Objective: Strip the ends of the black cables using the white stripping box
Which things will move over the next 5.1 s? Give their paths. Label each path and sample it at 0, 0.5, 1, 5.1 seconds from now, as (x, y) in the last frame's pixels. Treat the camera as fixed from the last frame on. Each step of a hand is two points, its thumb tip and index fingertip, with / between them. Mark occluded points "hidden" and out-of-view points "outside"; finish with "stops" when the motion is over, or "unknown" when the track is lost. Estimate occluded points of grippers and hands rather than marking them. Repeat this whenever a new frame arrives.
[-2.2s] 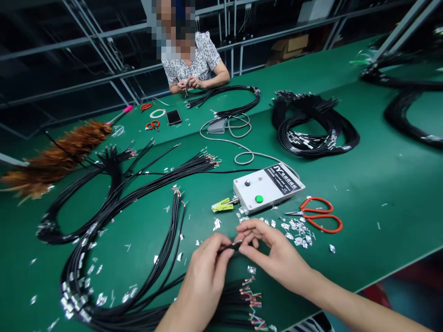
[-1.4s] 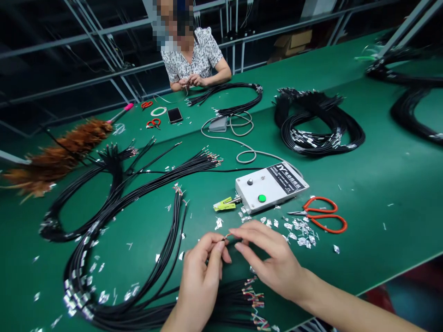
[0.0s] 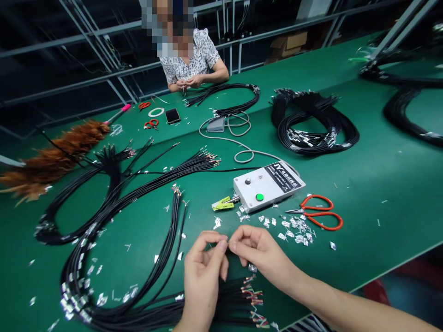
black cable: (170, 296) (165, 299) (163, 285) (177, 270)
left hand: (225, 239)/(227, 243) (221, 238)/(223, 249) (211, 219)/(212, 226) (228, 278)/(234, 285)
right hand: (225, 243)/(233, 251) (227, 241)/(229, 241) (225, 209)/(225, 204) unknown

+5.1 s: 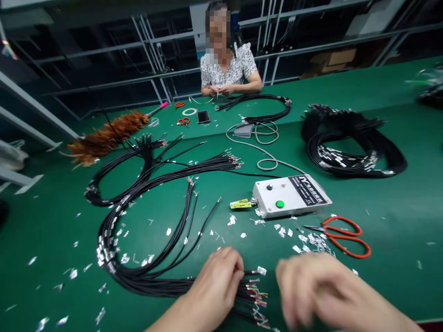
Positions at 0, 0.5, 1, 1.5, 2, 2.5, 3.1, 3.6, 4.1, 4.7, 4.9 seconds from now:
black cable: (187, 280) (182, 273) (185, 264) (187, 266) (190, 265) (184, 266) (185, 272) (186, 273) (186, 272) (187, 273) (186, 268)
left hand: (236, 270)/(241, 278) (237, 250)/(242, 255) (237, 253)/(244, 258) (234, 264)/(247, 267) (238, 266)/(249, 274) (238, 249)/(237, 260) (232, 252)/(234, 254) (241, 241)/(238, 245) (237, 241)/(234, 244) (239, 245)/(237, 248) (233, 245)/(233, 250)

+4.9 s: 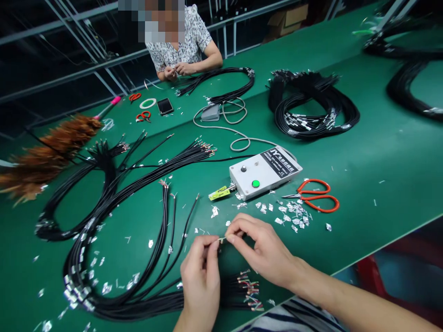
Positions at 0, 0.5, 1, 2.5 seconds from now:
black cable: (167, 286) (161, 290) (159, 278) (165, 252)
left hand: (216, 241)/(218, 245) (213, 238)/(218, 245) (208, 224)/(215, 230) (203, 198)/(209, 204)
right hand: (232, 231)/(232, 240) (216, 240)/(226, 244) (218, 223)/(224, 225) (224, 189)/(224, 191)

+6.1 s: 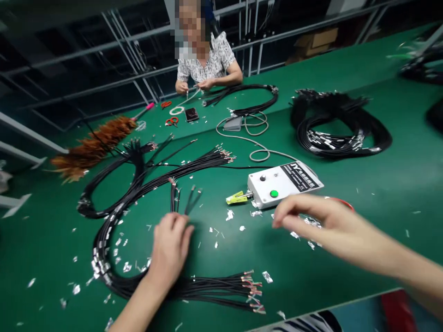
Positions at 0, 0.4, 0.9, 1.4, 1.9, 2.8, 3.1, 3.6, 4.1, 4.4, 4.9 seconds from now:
black cable: hidden (165, 281) (174, 261) (174, 265) (174, 265) (177, 260) (177, 267) (178, 267) (180, 261) (178, 265) (182, 267)
left hand: (189, 228)/(190, 227) (218, 276)/(221, 286) (234, 242)/(237, 249) (227, 229)/(231, 241) (227, 230)/(231, 242) (226, 235)/(230, 238) (227, 233)/(226, 237) (229, 230)/(228, 234) (228, 230)/(229, 235) (235, 234)/(233, 228) (232, 228)/(233, 234)
right hand: (271, 228)/(270, 233) (260, 243)/(255, 251) (248, 258)/(240, 262) (241, 223)/(234, 221) (234, 224)/(231, 224) (237, 225)/(237, 230) (230, 226)/(231, 234) (235, 226)/(235, 233) (232, 228)/(234, 238) (227, 231)/(231, 240) (240, 228)/(242, 236)

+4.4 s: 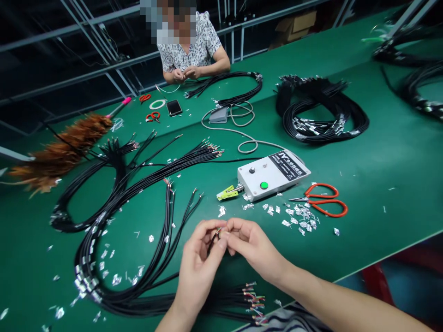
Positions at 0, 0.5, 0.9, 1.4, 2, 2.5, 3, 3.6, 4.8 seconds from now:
black cable: (167, 279) (174, 279) (175, 266) (172, 251) (177, 243) (180, 238) (170, 251) (178, 257) (178, 257)
left hand: (227, 234)/(225, 228) (224, 227)/(225, 234) (221, 222)/(224, 230) (217, 202)/(212, 210) (215, 196)/(214, 202) (215, 196)/(214, 204) (193, 210)/(197, 204) (222, 278)/(228, 291) (226, 236)/(229, 245)
right hand: (218, 234)/(224, 240) (232, 226)/(235, 234) (222, 230)/(227, 226) (231, 196)/(231, 190) (231, 190)/(233, 192) (276, 198)/(272, 203) (272, 213)/(266, 213) (260, 245)/(251, 246) (242, 241)/(225, 233)

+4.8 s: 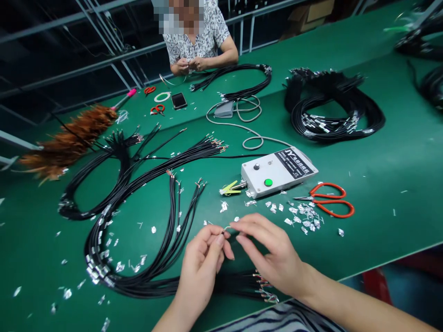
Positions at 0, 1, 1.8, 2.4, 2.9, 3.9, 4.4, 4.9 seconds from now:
left hand: (227, 231)/(229, 240) (231, 238)/(235, 234) (235, 241)/(232, 249) (241, 257)/(229, 249) (231, 252)/(230, 261) (241, 256)/(239, 245) (241, 255)/(237, 251) (227, 241)/(227, 243)
right hand: (243, 237)/(227, 228) (229, 231)/(233, 241) (237, 246)/(239, 248) (241, 266)/(240, 270) (238, 256)/(240, 263) (229, 252)/(234, 257) (226, 254)/(230, 258) (228, 243)/(232, 251)

